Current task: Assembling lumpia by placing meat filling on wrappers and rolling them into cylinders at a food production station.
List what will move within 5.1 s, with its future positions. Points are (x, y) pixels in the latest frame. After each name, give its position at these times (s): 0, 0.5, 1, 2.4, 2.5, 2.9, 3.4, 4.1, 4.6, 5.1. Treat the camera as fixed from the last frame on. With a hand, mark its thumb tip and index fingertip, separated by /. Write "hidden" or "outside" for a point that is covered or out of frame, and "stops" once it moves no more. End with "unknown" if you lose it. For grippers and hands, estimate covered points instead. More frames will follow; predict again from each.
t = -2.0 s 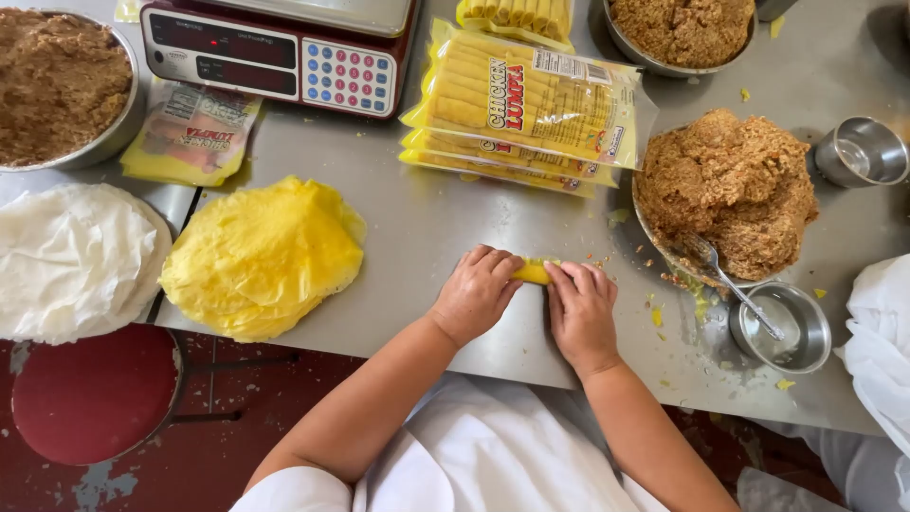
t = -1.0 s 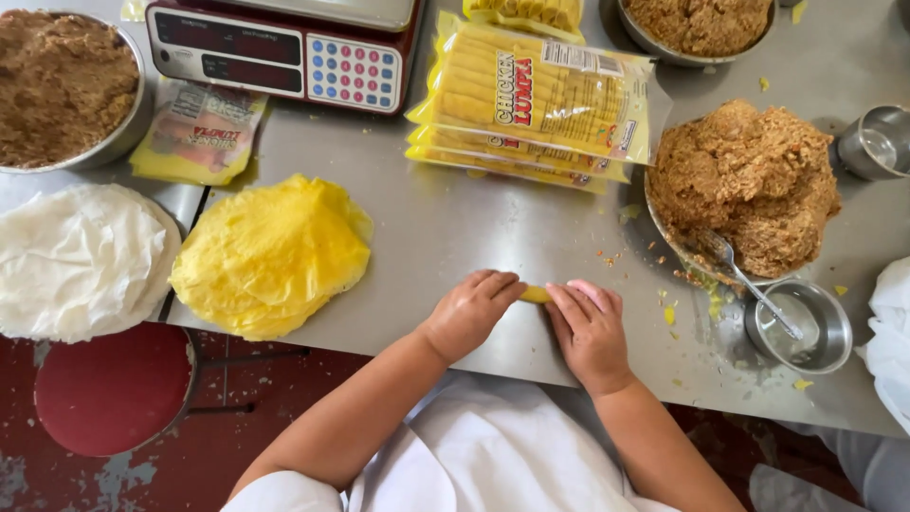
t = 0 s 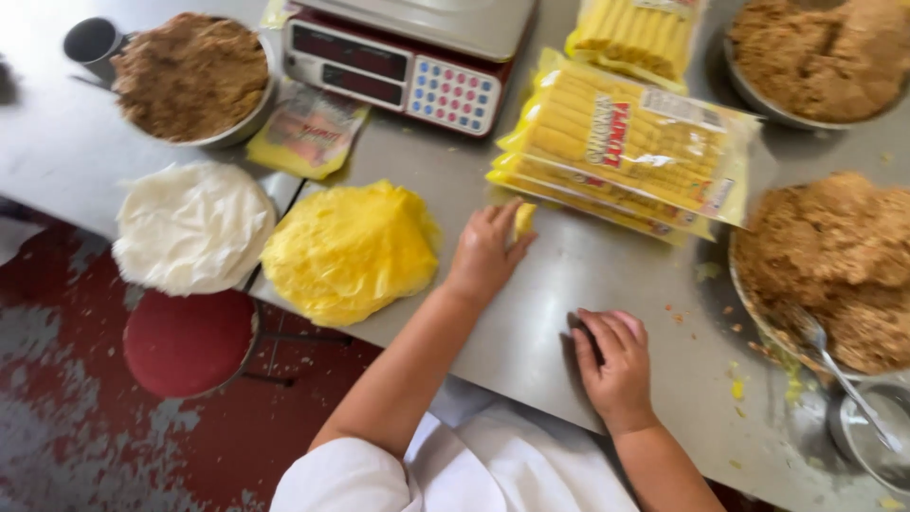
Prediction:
yellow lumpia wrapper: hidden (354, 246) (343, 193) (617, 319) (594, 349) stops
metal fork: (846, 381) (846, 381) (846, 381) (846, 381) (846, 381) (846, 381) (846, 381) (846, 381) (836, 359) outside
left hand: (533, 233)/(520, 200) (417, 258)/(417, 257) (349, 176)/(353, 176) (574, 367)/(582, 360) (558, 396)/(562, 388) (582, 386)/(583, 366) (571, 419)/(574, 353) (558, 419)/(571, 376) (548, 387)/(558, 384) (549, 388)/(559, 383)
right hand: (574, 334)/(578, 315) (574, 334)/(575, 319) (576, 338)/(573, 325) (695, 401)/(659, 361) (641, 423)/(621, 390) (830, 420)/(864, 422) (621, 384)/(625, 346) (599, 347)/(614, 299) (841, 386)/(860, 375) outside

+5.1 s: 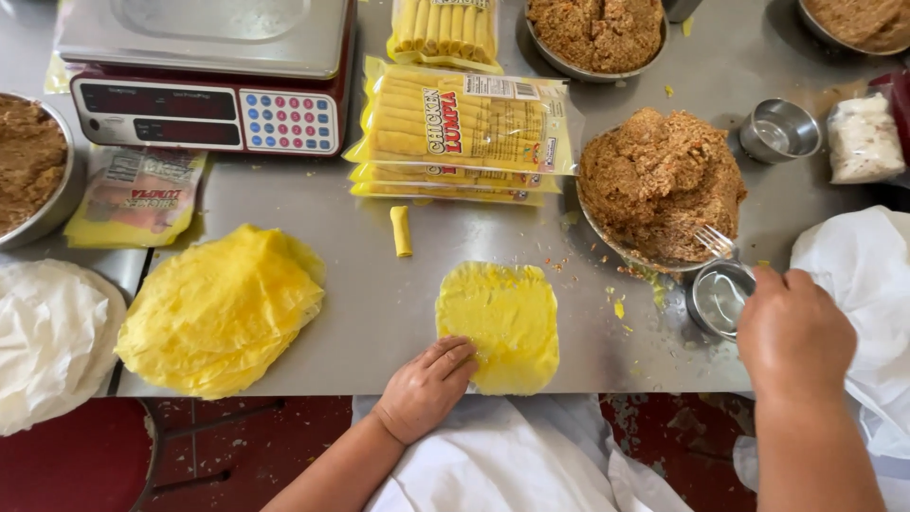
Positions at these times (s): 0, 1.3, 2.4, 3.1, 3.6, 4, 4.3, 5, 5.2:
yellow lumpia wrapper: (498, 326) (498, 326) (498, 326) (498, 300) (500, 300) (498, 300) (490, 297) (499, 293) (500, 296)
metal fork: (737, 262) (541, 343) (649, 262) (676, 270) stops
left hand: (467, 370)/(475, 362) (463, 366)/(466, 363) (472, 373)/(476, 365) (496, 345)/(493, 330) (477, 325)/(471, 326) (464, 328)/(472, 323) (477, 323)/(470, 291) (488, 320)/(485, 310) (484, 311)/(483, 308)
right hand: (773, 300)/(761, 270) (573, 356)/(557, 353) (676, 283)/(658, 269) (502, 349)/(506, 329) (528, 330)/(524, 317) (550, 336)/(541, 317) (507, 342)/(499, 309) (495, 339)/(498, 298) (493, 333)/(503, 291)

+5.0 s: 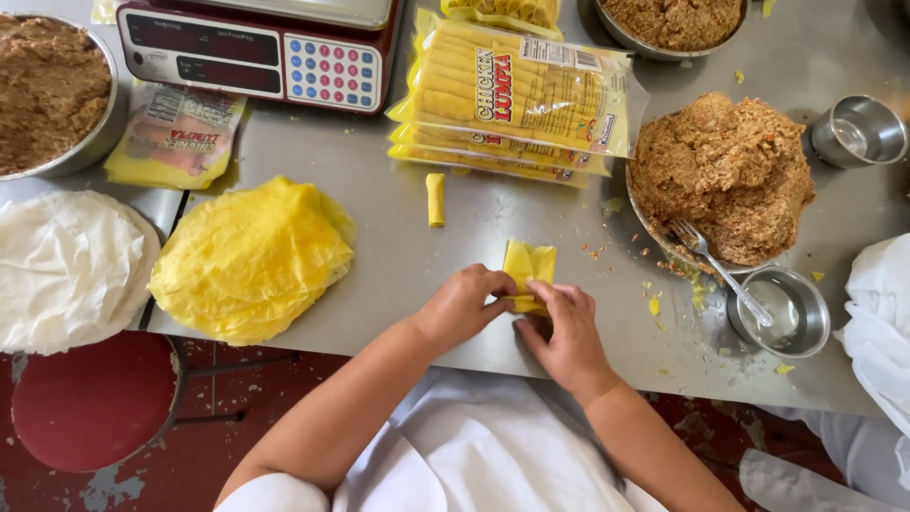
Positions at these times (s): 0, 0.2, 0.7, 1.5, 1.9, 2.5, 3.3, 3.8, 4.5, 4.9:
yellow lumpia wrapper: (529, 277) (529, 280) (529, 271) (527, 260) (528, 257) (529, 241) (507, 286) (437, 263) (416, 201) (416, 201)
left hand: (515, 304)/(513, 293) (512, 294)/(511, 291) (510, 293)/(516, 287) (509, 258)/(508, 258) (518, 264)/(525, 261) (515, 233)/(519, 228) (502, 278)/(500, 271) (441, 260)/(431, 262) (374, 188)/(372, 169) (325, 269)/(314, 241)
right hand: (519, 323)/(529, 283) (518, 317)/(534, 276) (541, 306)/(531, 287) (546, 269)/(539, 257) (540, 268)/(536, 250) (547, 244)/(542, 234) (503, 298)/(511, 271) (465, 319)/(475, 290) (458, 326)/(463, 303) (458, 325)/(461, 306)

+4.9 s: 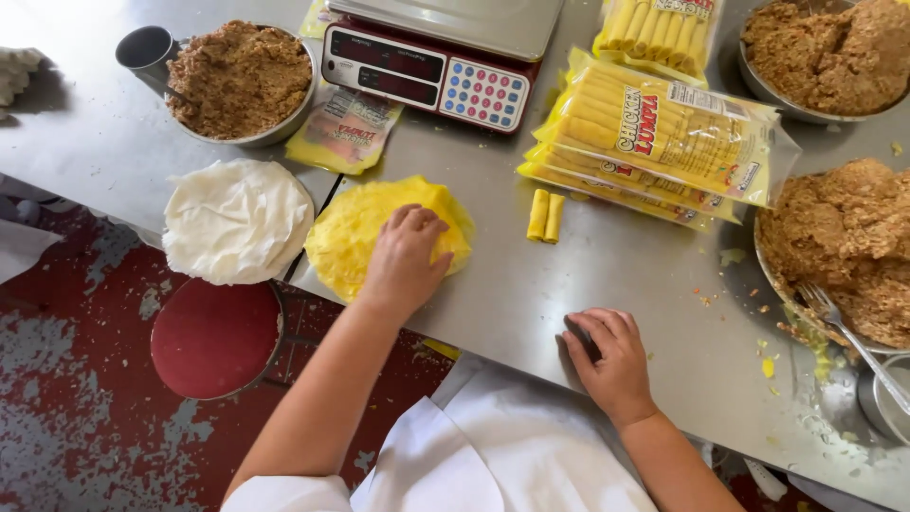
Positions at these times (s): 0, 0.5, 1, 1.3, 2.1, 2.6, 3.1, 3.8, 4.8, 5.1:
yellow lumpia wrapper: (387, 232) (410, 219) (551, 295) (651, 353) (642, 350) stops
metal fork: (860, 348) (860, 348) (860, 348) (860, 348) (860, 348) (860, 348) (860, 348) (850, 341) outside (680, 393)
left hand: (450, 258)/(446, 232) (412, 211)/(406, 211) (568, 265)/(577, 263) (653, 333)/(648, 313) (617, 374)/(618, 345) (611, 397)/(606, 323) (612, 397)/(607, 323) (593, 373)/(599, 372) (592, 373)/(601, 372) (587, 364)/(591, 369)
right hand: (565, 334)/(570, 317) (570, 337)/(571, 324) (625, 331)/(622, 273) (710, 324)/(717, 328) outside/(894, 398) (630, 362)/(642, 311) (617, 337)/(635, 288) (866, 368)/(866, 347) outside (702, 412)/(682, 397)

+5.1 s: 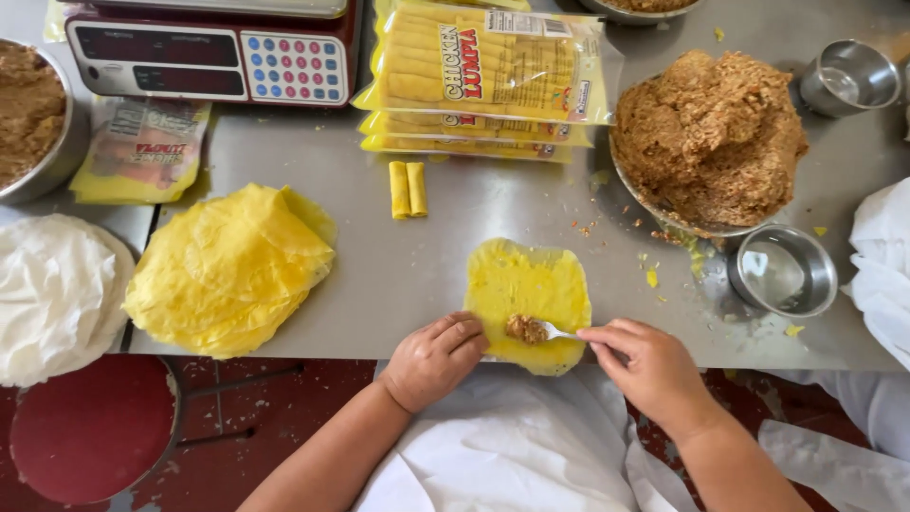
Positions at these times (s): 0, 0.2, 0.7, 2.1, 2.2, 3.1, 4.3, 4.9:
yellow lumpia wrapper: (528, 304) (528, 304) (528, 304) (525, 284) (526, 281) (526, 277) (529, 263) (538, 254)
metal fork: (572, 336) (600, 331) (568, 327) (729, 241) stops
left hand: (477, 338)/(482, 341) (478, 340)/(483, 340) (477, 343)/(482, 341) (497, 320)/(496, 306) (498, 307)/(493, 294) (515, 319)/(524, 307) (510, 264)/(511, 249) (532, 258)/(538, 256)
right hand: (597, 347)/(577, 337) (636, 342)/(617, 332) (601, 342)/(584, 329) (551, 330)/(547, 311) (552, 316)/(548, 303) (548, 336)/(542, 335) (550, 282)/(543, 265) (538, 261)/(541, 249)

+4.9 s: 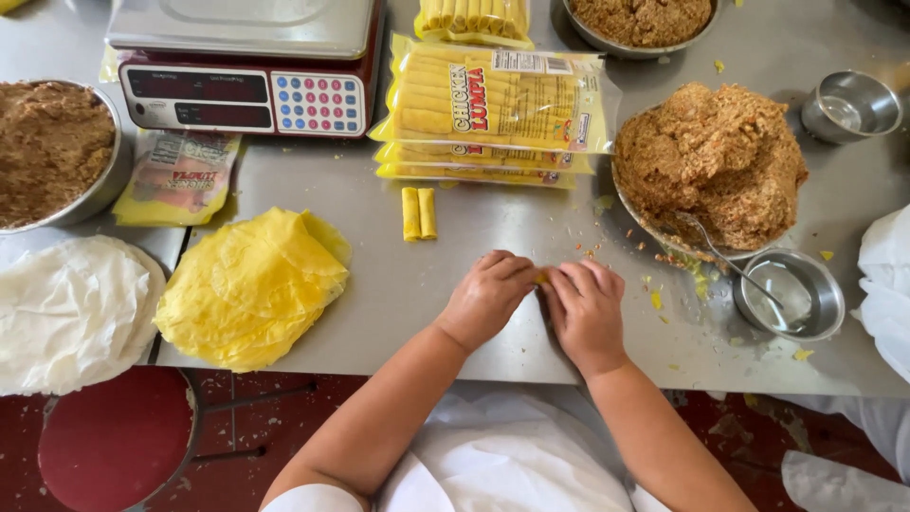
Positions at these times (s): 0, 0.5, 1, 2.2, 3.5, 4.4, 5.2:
yellow lumpia wrapper: (540, 277) (523, 300) (433, 237) (414, 214) stops
yellow lumpia wrapper: hidden hidden hidden (258, 283) (516, 267) (513, 324) (513, 324)
left hand: (535, 281)/(541, 279) (514, 300)/(516, 290) (430, 214)/(426, 213) (295, 246)/(262, 245) (517, 332)/(517, 327) (518, 382)/(487, 302) (488, 375)/(505, 356)
right hand: (540, 283)/(544, 272) (542, 316)/(538, 295) (510, 333)/(513, 299) (517, 332)/(513, 311) (571, 286)/(564, 275) (544, 306)/(541, 280) (732, 285)/(745, 273)

